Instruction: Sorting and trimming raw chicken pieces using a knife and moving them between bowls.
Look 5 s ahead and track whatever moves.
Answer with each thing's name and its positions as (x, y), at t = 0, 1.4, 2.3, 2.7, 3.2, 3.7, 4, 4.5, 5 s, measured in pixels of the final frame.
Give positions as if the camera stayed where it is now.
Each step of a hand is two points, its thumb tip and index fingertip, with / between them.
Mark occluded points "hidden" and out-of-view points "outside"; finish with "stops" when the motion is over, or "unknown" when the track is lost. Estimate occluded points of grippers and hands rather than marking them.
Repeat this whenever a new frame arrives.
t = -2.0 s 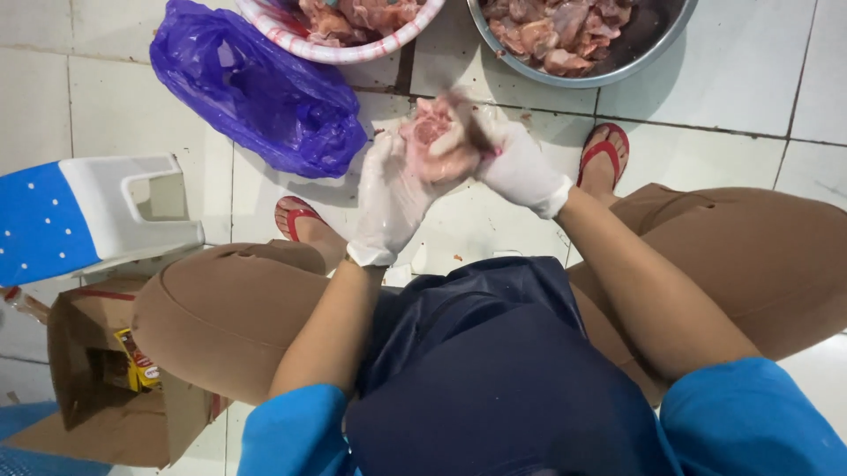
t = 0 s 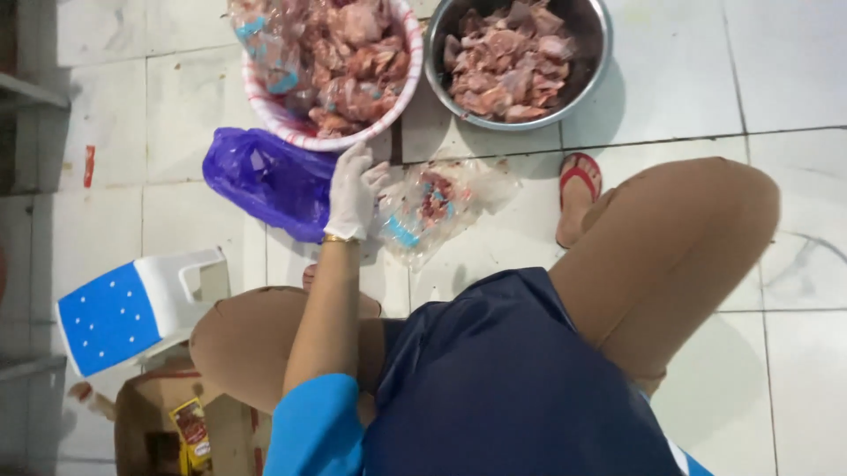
knife with pink handle: hidden hidden (521, 24) (510, 19) (502, 28) (488, 48) (481, 76) (473, 63) (439, 95)
raw chicken piece: hidden hidden hidden hidden (367, 57) (367, 57) (367, 57) (378, 65) (369, 99)
chicken in small clear and blue plastic bag: (355, 100) (355, 100) (355, 100) (345, 102) (360, 118) (351, 112) (328, 102) (346, 106) (346, 106)
left hand: (367, 161)/(361, 143) (330, 140)/(322, 134) (335, 138)/(342, 142) (359, 85)/(330, 111) (344, 103)/(328, 107) (308, 89)/(289, 85) (344, 84)/(333, 58) (399, 71)/(394, 67) (368, 108)/(377, 130)

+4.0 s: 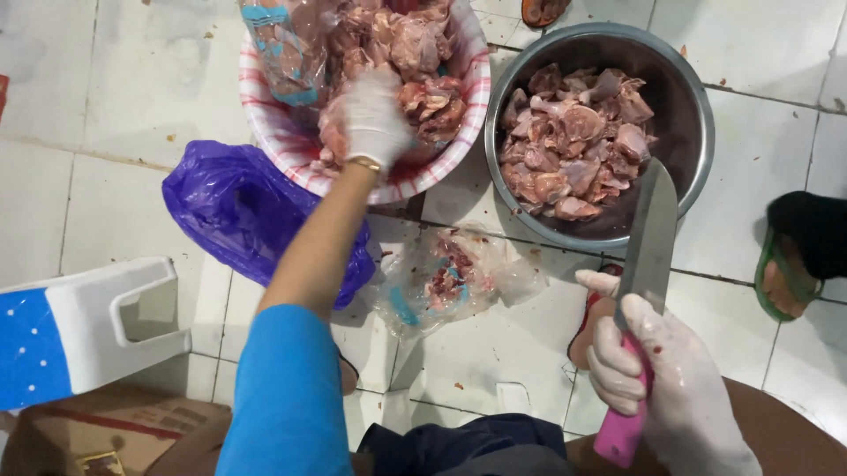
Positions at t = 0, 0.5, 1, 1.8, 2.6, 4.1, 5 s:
knife with pink handle: (638, 311) (637, 296) (562, 303) (490, 426) (527, 374) (430, 373) (440, 412)
raw chicken piece: (433, 103) (429, 93) (449, 254) (445, 439) (481, 433) (448, 428) (432, 446)
chicken in small clear and blue plastic bag: (355, 130) (377, 141) stops
left hand: (385, 122)/(378, 84) (453, 107)/(447, 97) (438, 248)/(441, 278) (449, 423)/(442, 394) (479, 469)/(478, 389) (461, 423)/(455, 389) (427, 398)/(428, 405)
right hand: (633, 304)/(578, 279) (633, 308)/(578, 276) (524, 328)/(540, 279) (489, 445)/(482, 387) (475, 389)/(488, 378) (475, 421)/(463, 368) (442, 427)/(447, 368)

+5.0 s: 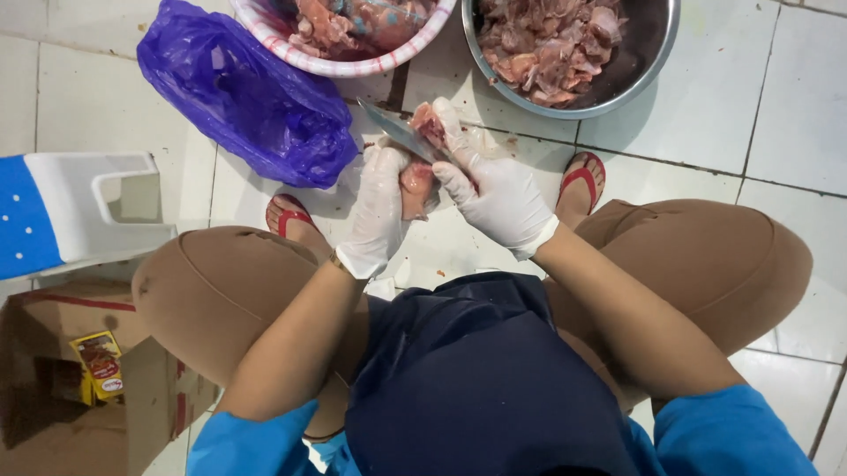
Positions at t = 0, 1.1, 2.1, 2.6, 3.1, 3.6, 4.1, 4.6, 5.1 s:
knife with pink handle: (426, 149) (447, 122) (446, 171) (446, 172) (443, 168) (439, 166) (458, 177) (435, 157) (431, 152)
raw chicken piece: (420, 169) (436, 179) (392, 147) (385, 145) (396, 146) (393, 144) (383, 144) (425, 170) (426, 178)
left hand: (415, 151)/(416, 157) (427, 182)/(443, 188) (377, 125)/(371, 93) (369, 115)/(377, 114) (385, 117)/(388, 122) (384, 105)/(402, 119) (371, 111)/(380, 112) (400, 131)/(409, 152) (416, 137)/(415, 148)
right hand: (429, 163)/(432, 105) (436, 134)/(429, 107) (460, 191)/(449, 154) (449, 189)/(435, 151) (442, 190)/(441, 151) (437, 179)/(438, 156) (466, 167)/(462, 210) (444, 163)/(433, 119) (436, 159)/(431, 120)

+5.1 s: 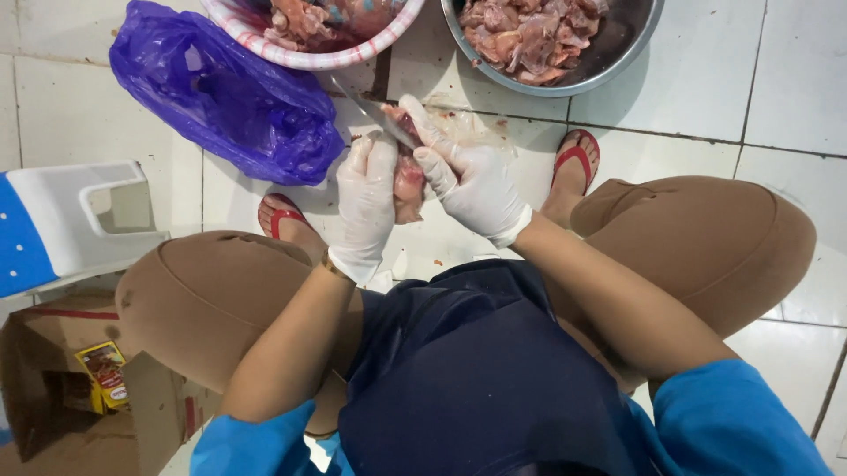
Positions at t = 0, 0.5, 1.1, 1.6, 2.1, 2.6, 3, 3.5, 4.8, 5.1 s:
knife with pink handle: (408, 143) (457, 115) (458, 126) (439, 140) (435, 140) (458, 134) (473, 137) (430, 155) (415, 154) (410, 148)
raw chicken piece: (406, 169) (397, 156) (443, 170) (440, 186) (438, 190) (445, 191) (434, 174) (428, 188) (406, 149) (402, 155)
left hand: (393, 128)/(394, 139) (369, 124)/(375, 134) (420, 146)/(405, 123) (420, 169)/(425, 142) (419, 162)/(427, 144) (447, 163)/(447, 143) (426, 154)/(425, 142) (438, 149)/(435, 162) (396, 153)/(388, 151) (402, 157)/(387, 156)
right hand: (414, 149)/(404, 110) (461, 92)/(468, 169) (430, 141)/(433, 131) (427, 165)/(424, 153) (435, 174)/(425, 153) (423, 134)/(424, 141) (433, 155)/(429, 136) (431, 183)/(439, 168) (429, 168)/(438, 124) (420, 165)/(428, 124)

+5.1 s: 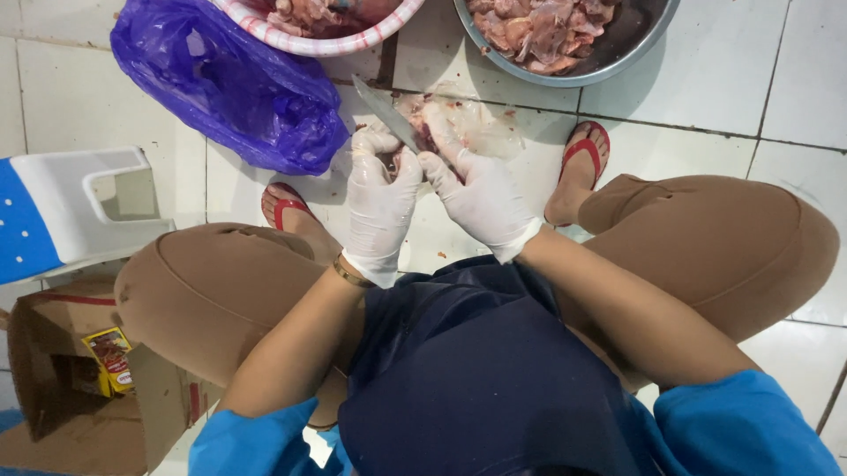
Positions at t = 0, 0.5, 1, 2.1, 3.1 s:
knife with pink handle: (413, 141) (490, 45) (409, 149) (437, 141) (517, 90)
raw chicken piece: (404, 148) (414, 133) (397, 120) (426, 195) (479, 92)
left hand: (404, 150)/(389, 149) (377, 155)/(371, 145) (378, 148)/(366, 142) (415, 142)/(441, 142) (397, 129)/(385, 123)
right hand: (423, 158)/(431, 117) (498, 71)/(504, 32) (421, 141)/(425, 128) (406, 150)/(415, 165) (465, 103)/(487, 77)

